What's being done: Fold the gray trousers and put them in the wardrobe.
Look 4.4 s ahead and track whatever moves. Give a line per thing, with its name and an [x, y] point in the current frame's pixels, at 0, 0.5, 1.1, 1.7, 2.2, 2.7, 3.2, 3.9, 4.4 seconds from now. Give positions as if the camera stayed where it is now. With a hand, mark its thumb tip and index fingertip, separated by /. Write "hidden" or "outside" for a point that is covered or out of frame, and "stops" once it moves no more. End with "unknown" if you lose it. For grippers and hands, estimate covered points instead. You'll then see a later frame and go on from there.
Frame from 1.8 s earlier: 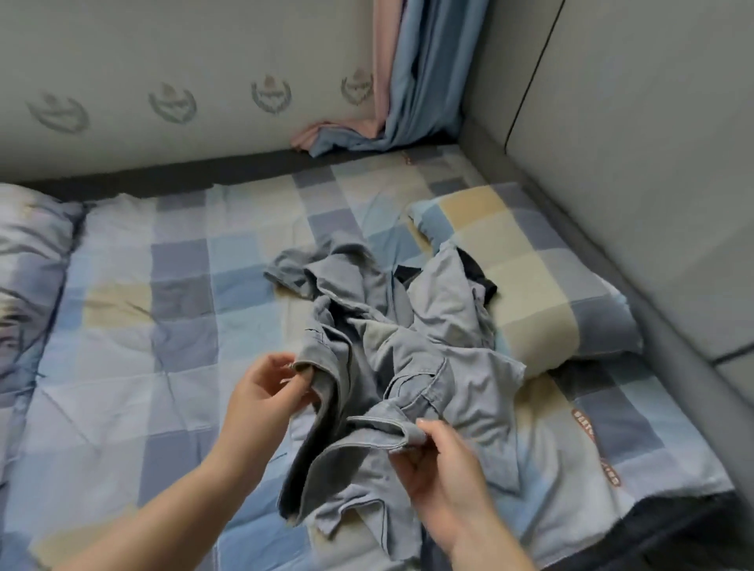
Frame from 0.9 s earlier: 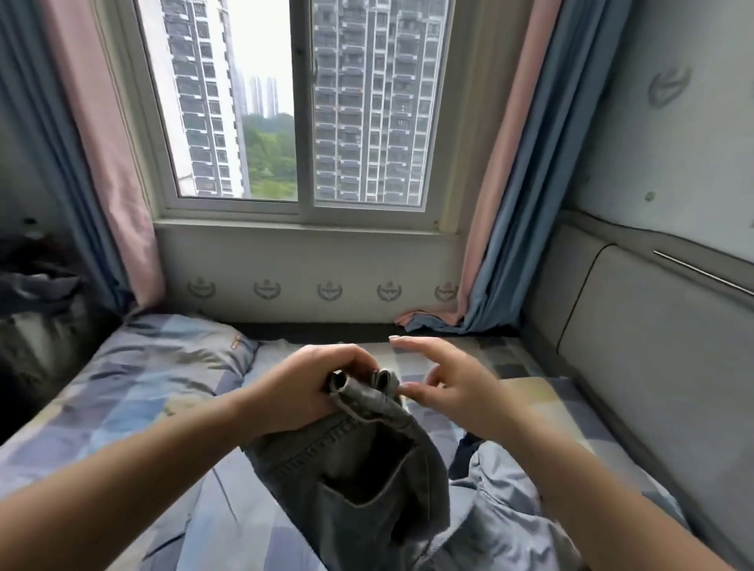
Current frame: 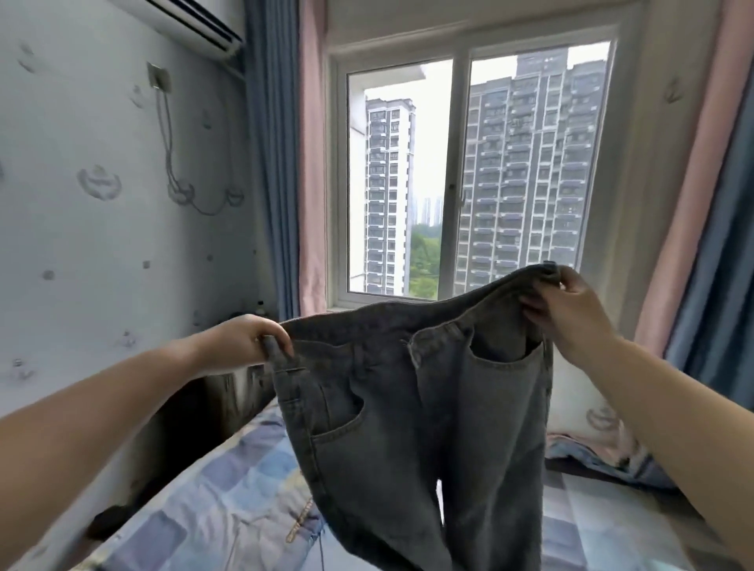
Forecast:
gray denim trousers: [430, 441] [448, 406] [475, 314] outside outside outside outside outside outside
left hand: [267, 350]/[291, 358] [324, 333]/[331, 317] [337, 145]/[349, 145] [135, 506]/[145, 494] [40, 541]/[46, 532] outside outside/[79, 570] outside outside
right hand: [533, 279]/[533, 270] [593, 215]/[594, 204] [679, 6]/[681, 7] [342, 374]/[345, 372] [211, 437]/[215, 437] [145, 482]/[161, 469] [175, 554]/[189, 554] outside outside

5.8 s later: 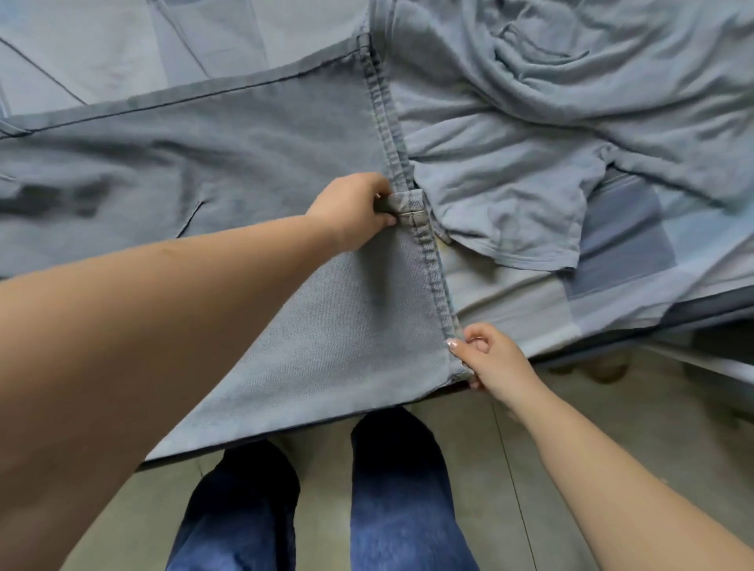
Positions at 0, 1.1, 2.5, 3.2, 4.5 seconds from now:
gray denim trousers: [224, 212] outside outside outside [131, 224]
left hand: [390, 215]/[386, 195] outside outside outside [261, 346]/[261, 345]
right hand: [447, 342]/[459, 345] outside outside outside [384, 314]/[352, 285]

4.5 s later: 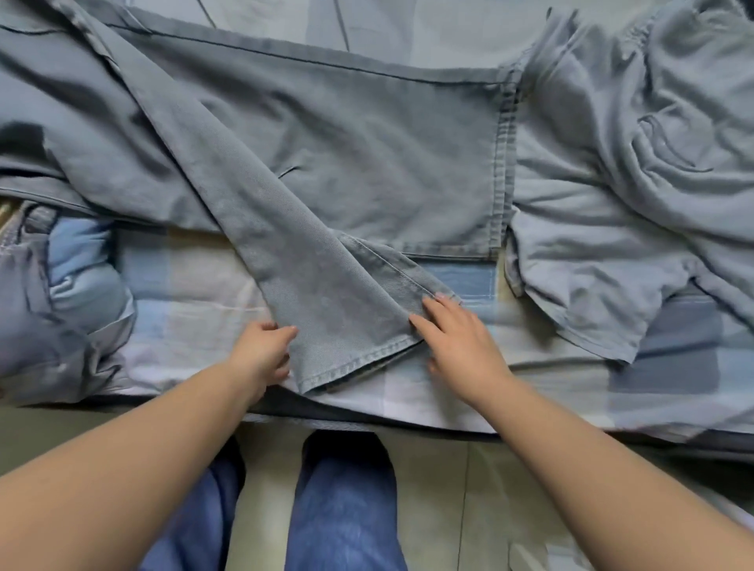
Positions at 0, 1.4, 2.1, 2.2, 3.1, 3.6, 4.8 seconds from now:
gray denim trousers: [224, 165] [268, 127] [256, 147] [249, 147] [43, 105] outside outside
left hand: [298, 330]/[299, 330] [334, 240]/[338, 250] [321, 250]/[319, 249] [304, 241]/[297, 243] outside outside outside
right hand: [434, 343]/[411, 303] [491, 217]/[476, 233] [528, 242]/[534, 239] [516, 242]/[521, 241] outside/[10, 202] outside outside

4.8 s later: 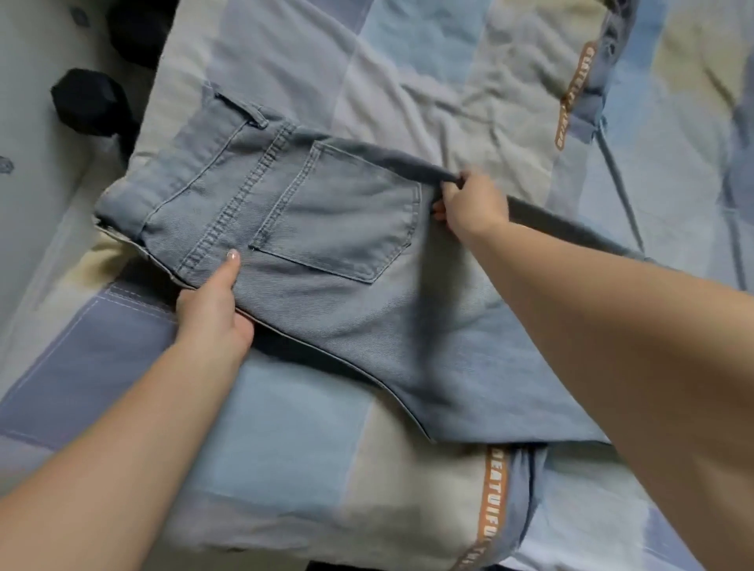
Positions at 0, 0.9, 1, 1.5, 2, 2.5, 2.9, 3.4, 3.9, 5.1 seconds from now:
gray denim trousers: [412, 294] [553, 362] [656, 377] outside outside outside outside outside [735, 395] outside
left hand: [247, 254]/[236, 251] [454, 314]/[485, 279] [525, 356]/[608, 275] outside outside outside [655, 481]/[651, 478] [604, 439]/[612, 447] [550, 442]/[551, 448] outside/[751, 358]
right hand: [446, 187]/[443, 198] [522, 130]/[464, 143] [654, 112]/[592, 135] outside outside outside outside [666, 498]/[654, 475] [656, 463]/[656, 455] [711, 396]/[723, 367]

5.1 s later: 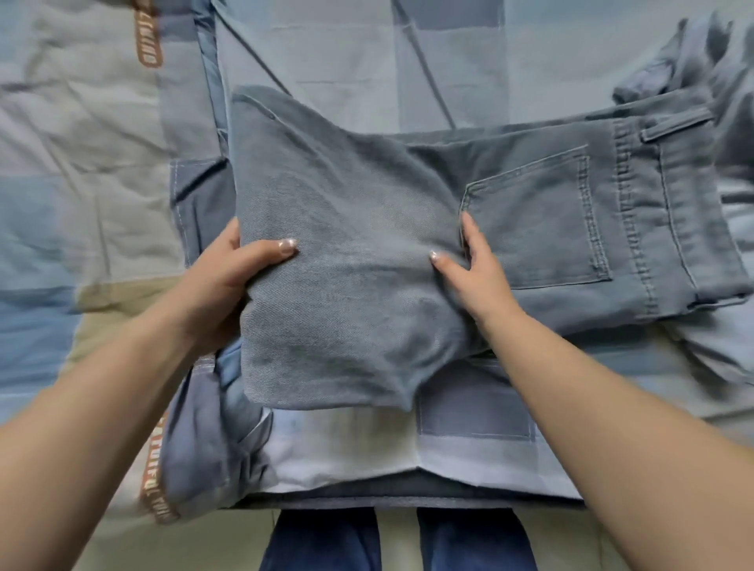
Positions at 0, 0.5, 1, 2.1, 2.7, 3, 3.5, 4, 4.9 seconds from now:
gray denim trousers: [430, 241] [626, 209] [600, 209] [454, 363] [457, 380] stops
left hand: [300, 254]/[297, 222] [729, 156]/[736, 82] outside/[738, 151] [372, 376]/[377, 362] [361, 392]/[358, 387] [359, 406]/[351, 399] [411, 355]/[401, 302] [437, 318]/[420, 264] [417, 435]/[402, 382]

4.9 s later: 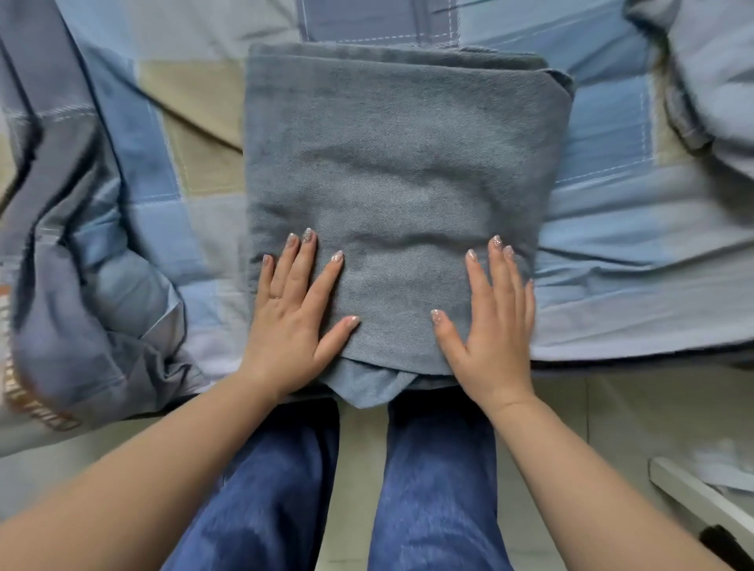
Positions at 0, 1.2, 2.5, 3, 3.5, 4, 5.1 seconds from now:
gray denim trousers: [395, 218] hidden hidden outside outside outside outside

